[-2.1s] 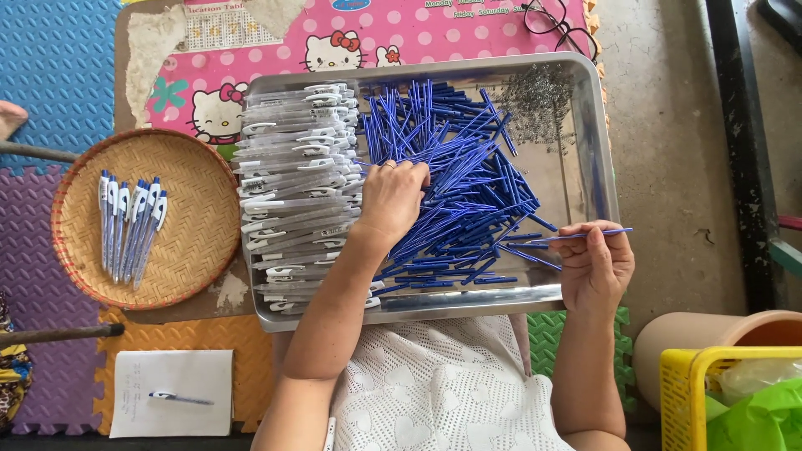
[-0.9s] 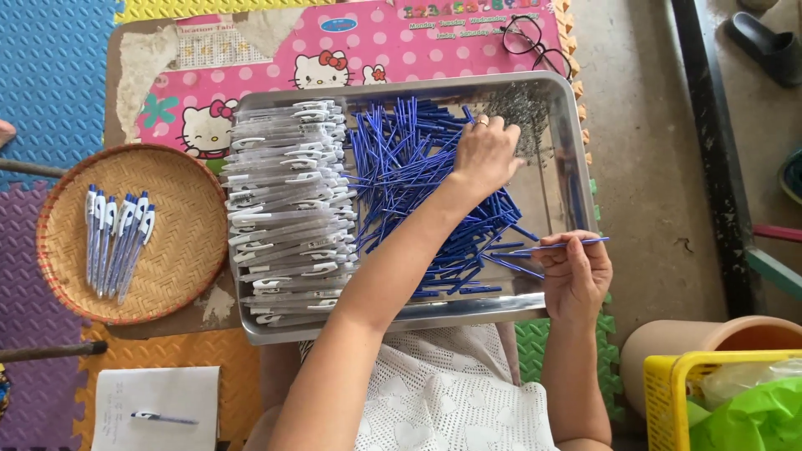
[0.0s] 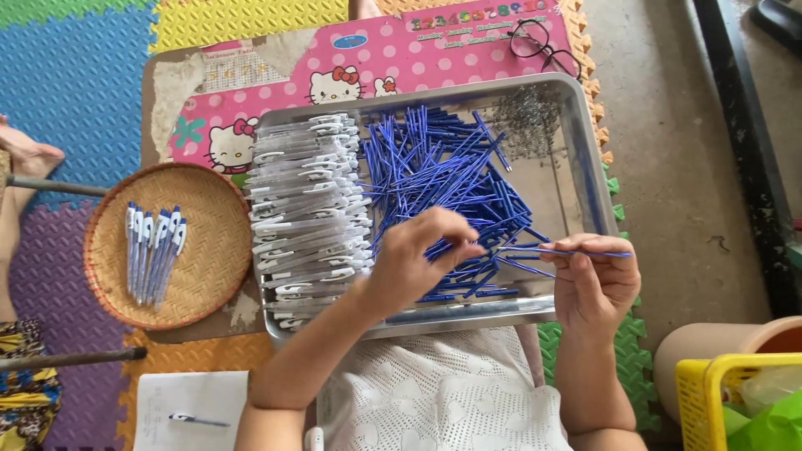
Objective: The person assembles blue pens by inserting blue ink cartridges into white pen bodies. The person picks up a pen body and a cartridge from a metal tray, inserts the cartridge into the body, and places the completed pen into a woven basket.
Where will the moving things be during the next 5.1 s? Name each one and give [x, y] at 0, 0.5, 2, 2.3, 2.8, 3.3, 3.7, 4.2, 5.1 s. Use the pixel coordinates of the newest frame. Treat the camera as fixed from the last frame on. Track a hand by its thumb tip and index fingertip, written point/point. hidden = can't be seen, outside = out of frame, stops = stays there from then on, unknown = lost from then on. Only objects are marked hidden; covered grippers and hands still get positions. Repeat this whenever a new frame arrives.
thin blue ink cartridge: [566, 252] [532, 272] [493, 289] [619, 234] [598, 233] [558, 253] [551, 246] [552, 238] [470, 294]
white and clear pen body: hidden hidden hidden hidden hidden hidden hidden [314, 278] [404, 305]
dark blue pen plunger: hidden hidden hidden hidden hidden [437, 242] [424, 295] [387, 300] [387, 300]
small metal spring: [480, 247] [460, 274] hidden hidden [577, 226] [514, 251] [511, 245] [525, 233] hidden
left hand: [483, 249]/[480, 239] [462, 280]/[453, 270] [486, 310]/[481, 289] [415, 244]/[417, 231] [469, 243]/[475, 234] [451, 269]/[454, 251] [432, 288]/[434, 278] [341, 280]/[335, 267] [408, 311]/[413, 301]
right hand: [581, 257]/[587, 247] [548, 279]/[554, 273] [512, 276]/[499, 272] [626, 240]/[620, 229] [612, 241]/[604, 227] [579, 254]/[569, 247] [569, 249]/[558, 241] [564, 239]/[553, 232] [467, 298]/[454, 297]

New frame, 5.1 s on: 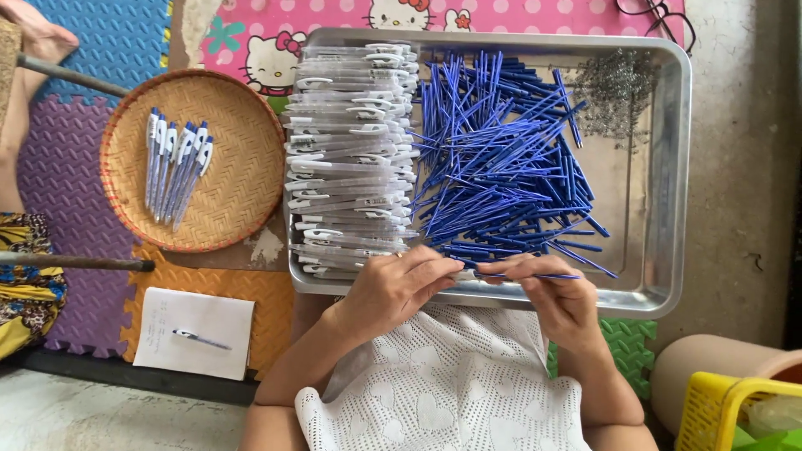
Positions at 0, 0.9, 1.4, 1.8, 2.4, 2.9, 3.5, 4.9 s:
white and clear pen body: [449, 273] [379, 231] [411, 238] [445, 255] [460, 272] [481, 289] [498, 298] [515, 279]
dark blue pen plunger: [451, 271] [451, 271] [451, 271] [478, 261] [527, 260] [542, 266] [549, 268] [557, 254]
left hand: [451, 280]/[460, 271] [385, 251]/[383, 217] [416, 259]/[414, 224] [463, 270]/[460, 236] [465, 285]/[475, 252] [476, 306]/[496, 277] [490, 316]/[512, 291] [501, 311]/[522, 283]
right hand: [523, 279]/[507, 275] [482, 270]/[490, 265] [481, 274]/[488, 266] [493, 274]/[493, 267] [574, 264]/[565, 256] [568, 263]/[561, 251] [552, 269]/[538, 261] [565, 249]/[542, 246]

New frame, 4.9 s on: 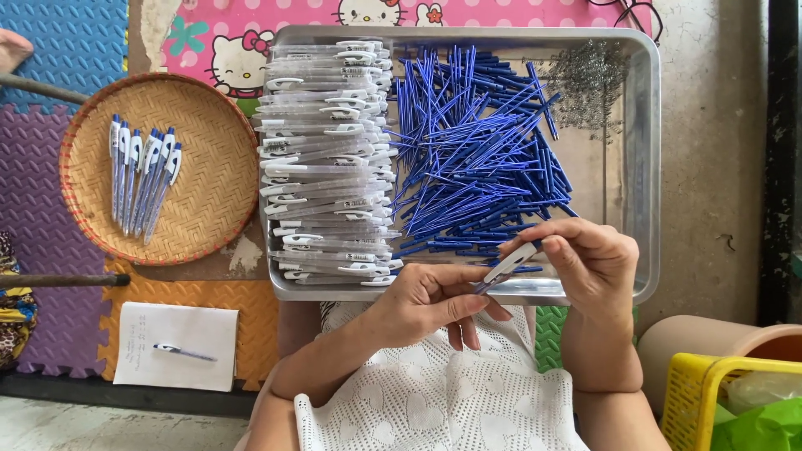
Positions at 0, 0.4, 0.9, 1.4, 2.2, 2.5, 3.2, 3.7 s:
white and clear pen body: [496, 273] [497, 275] [497, 265] [482, 267] [483, 260] [229, 181] [166, 172] [156, 187]
dark blue pen plunger: [536, 246] [540, 247] [526, 237] [525, 242] [524, 233] [399, 197] [184, 135] [179, 137]
left hand: [485, 305]/[505, 276] [483, 308]/[506, 278] [483, 297]/[496, 268] [480, 276]/[487, 253] [471, 274]/[481, 252] [251, 191]/[244, 175] [174, 181]/[154, 165] [420, 280]/[444, 277]
right hand: [545, 240]/[523, 238] [558, 251]/[539, 236] [483, 286]/[497, 207] [527, 248]/[479, 233] [480, 271]/[481, 228] [591, 215]/[616, 178] [603, 221]/[609, 196] [591, 158]/[585, 140]

